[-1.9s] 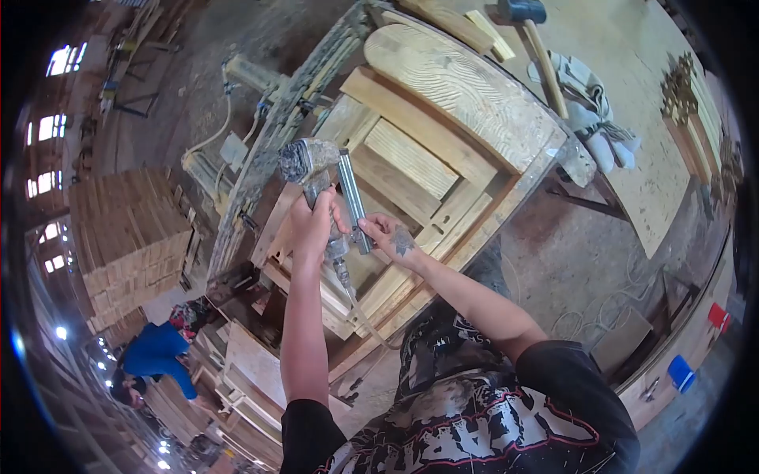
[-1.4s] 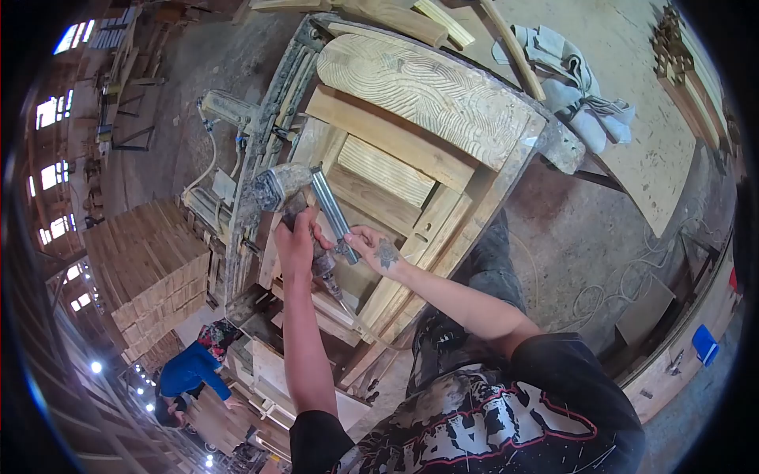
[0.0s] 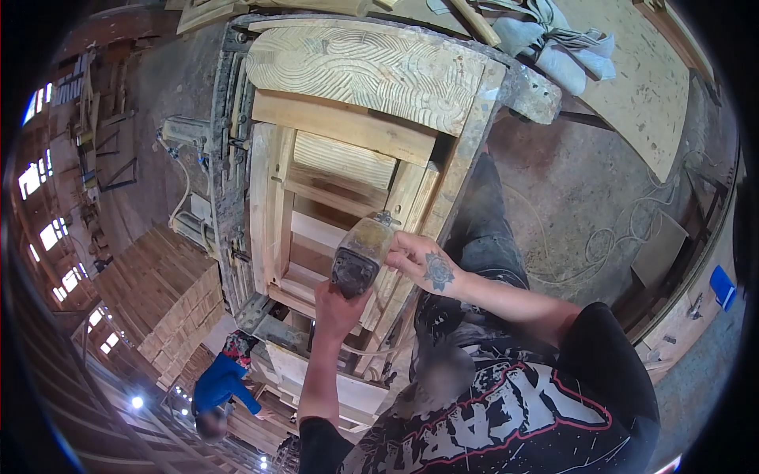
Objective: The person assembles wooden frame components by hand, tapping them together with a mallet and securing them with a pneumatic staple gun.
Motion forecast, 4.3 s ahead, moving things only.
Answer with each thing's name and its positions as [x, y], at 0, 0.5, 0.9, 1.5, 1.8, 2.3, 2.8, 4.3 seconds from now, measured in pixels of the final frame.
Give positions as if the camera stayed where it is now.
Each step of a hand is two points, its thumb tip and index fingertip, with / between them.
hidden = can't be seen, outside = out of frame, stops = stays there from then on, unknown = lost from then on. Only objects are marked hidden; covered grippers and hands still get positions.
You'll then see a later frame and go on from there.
pneumatic staple gun: [362, 255] [330, 330] [347, 357] [341, 355] [343, 350] [302, 391] [327, 392] hidden
left hand: [370, 285]/[358, 279] [342, 349]/[325, 336] [345, 372]/[332, 353] [342, 371]/[328, 349] [343, 368]/[329, 346] [307, 394]/[306, 393] [334, 390]/[322, 397] unknown
right hand: [385, 257]/[389, 259] [372, 316]/[380, 315] [355, 372]/[366, 361] [342, 368]/[357, 359] [345, 363]/[360, 353] [353, 360]/[362, 351] [545, 148]/[545, 162] unknown

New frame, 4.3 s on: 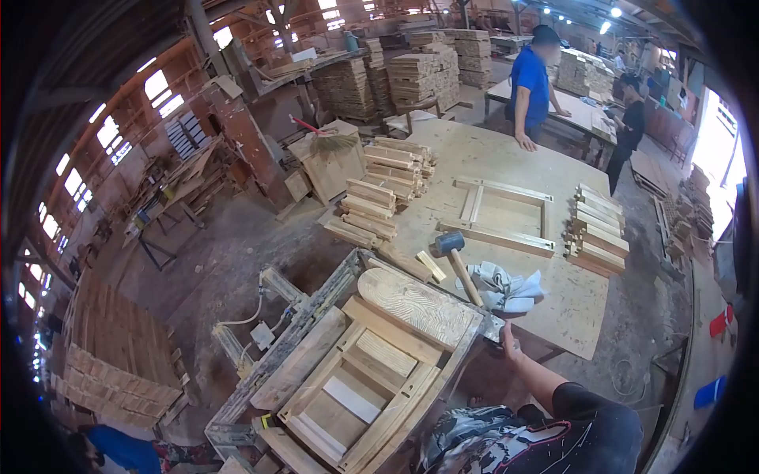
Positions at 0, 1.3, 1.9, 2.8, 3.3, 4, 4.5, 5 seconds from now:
rectangular wooden frame: [353, 401] [326, 410] outside hidden hidden hidden hidden hidden

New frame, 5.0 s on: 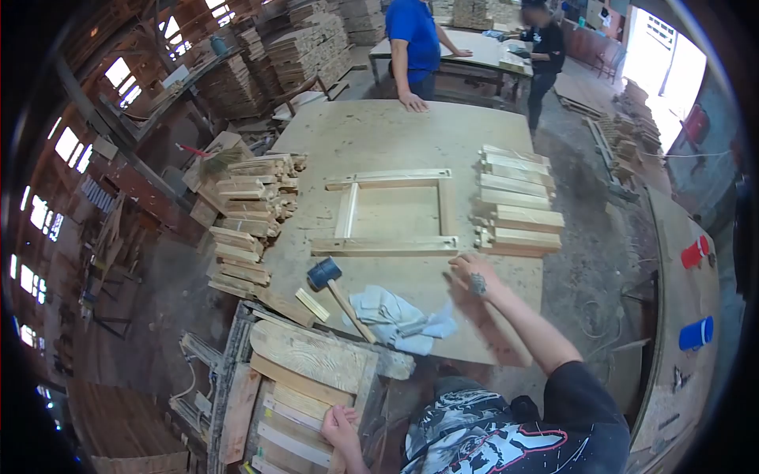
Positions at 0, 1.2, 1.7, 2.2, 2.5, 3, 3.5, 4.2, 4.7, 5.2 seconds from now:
rectangular wooden frame: [394, 213] [388, 261] [381, 308] [296, 430] [279, 461] [292, 445] stops
left hand: [335, 407]/[344, 406] [400, 323]/[392, 312] [355, 361]/[353, 349] outside outside outside outside outside outside outside
right hand: [456, 278]/[452, 262] [376, 287]/[378, 275] [378, 251]/[378, 231] [314, 406]/[317, 374] [283, 446]/[283, 422] [347, 448]/[344, 434] [432, 390]/[435, 379] [397, 354]/[402, 351] [428, 372]/[432, 369] [355, 335]/[360, 320]

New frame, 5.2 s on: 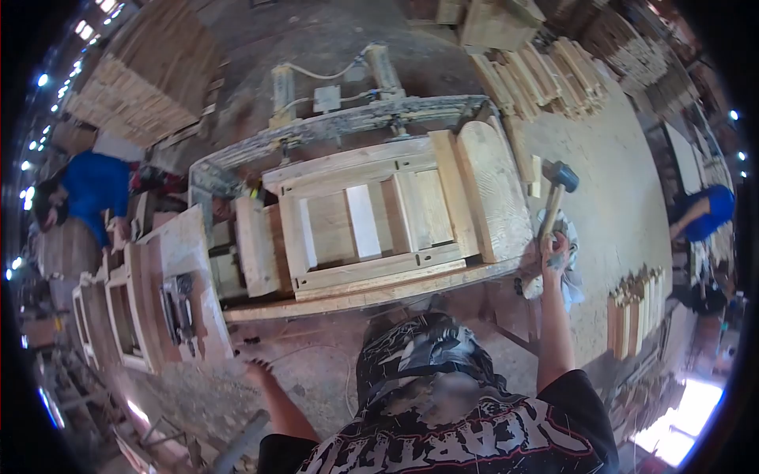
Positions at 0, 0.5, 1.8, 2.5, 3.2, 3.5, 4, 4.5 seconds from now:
rubber mallet with wooden handle: [557, 187] [562, 180] [282, 44] [266, 197] [241, 208] [183, 168] [253, 138] [338, 94]
left hand: [243, 358]/[255, 356] [363, 321]/[368, 333] [366, 96]/[350, 120] [375, 212]/[370, 205] [245, 217]/[240, 219] [223, 204]/[222, 218] [241, 182]/[231, 191] [305, 150]/[289, 152]
right hand: [549, 236]/[558, 233] [547, 219]/[549, 219] [427, 311]/[479, 271] [429, 308]/[480, 270] [429, 308]/[477, 268] [447, 298]/[478, 270] [456, 294]/[475, 267] [432, 307]/[477, 269]

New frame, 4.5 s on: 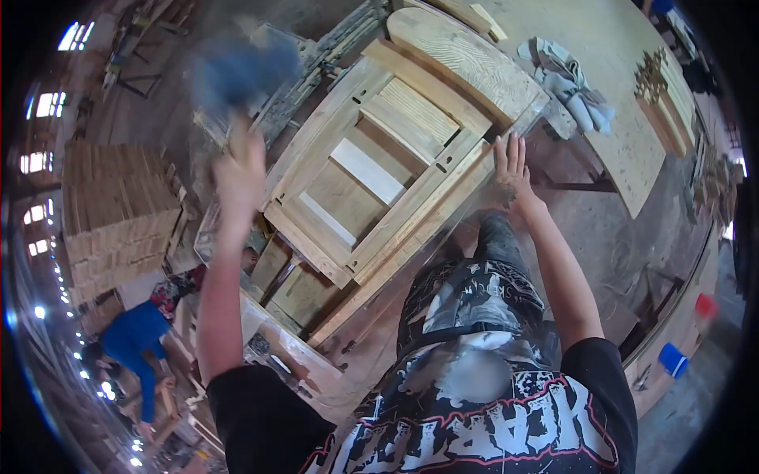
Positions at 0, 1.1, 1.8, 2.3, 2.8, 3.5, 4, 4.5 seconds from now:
pneumatic staple gun: [242, 370] [242, 370] [254, 367] [250, 351] [257, 208] [269, 192] [374, 76] [375, 82]
rubber mallet with wooden handle: [241, 85] [496, 10] [509, 4] stops
left hand: [248, 153]/[240, 167] [384, 192]/[386, 194] [285, 364]/[267, 372] [268, 351]/[265, 355] [267, 221]/[272, 227] [276, 203]/[282, 211] [367, 97]/[369, 107] [366, 96]/[365, 104]
right hand: [485, 204]/[500, 139] [531, 75]/[531, 87] [512, 56]/[517, 43] [364, 225]/[355, 215] [309, 247]/[309, 239] [318, 236]/[317, 225] [381, 136]/[382, 138] [382, 134]/[380, 138]

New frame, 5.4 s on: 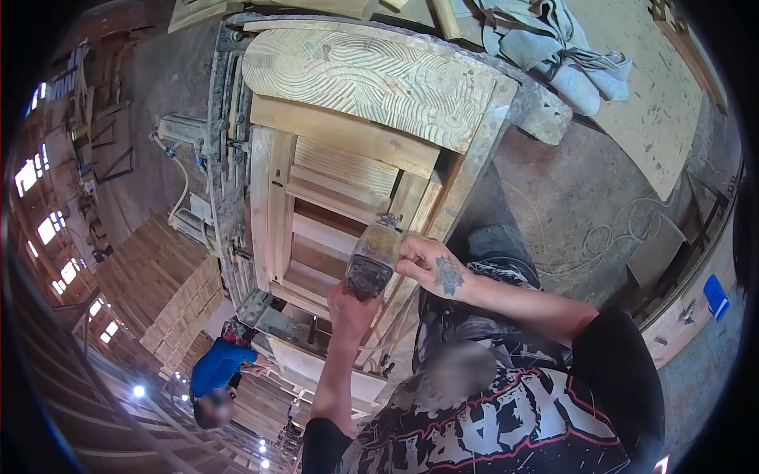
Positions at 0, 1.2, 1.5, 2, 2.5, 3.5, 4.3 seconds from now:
pneumatic staple gun: [374, 258] [357, 356] [356, 347] [353, 343] [324, 385] [348, 376] [348, 376]
left hand: [380, 291]/[365, 282] [344, 370]/[332, 354] [343, 363]/[332, 345] [342, 364]/[331, 346] [321, 389]/[316, 388] [374, 385]/[380, 371] [376, 388]/[381, 378]
right hand: [395, 269]/[403, 262] [361, 368]/[371, 361] [355, 361]/[366, 351] [354, 360]/[364, 352] outside [578, 102]/[562, 91] [565, 108]/[547, 88]

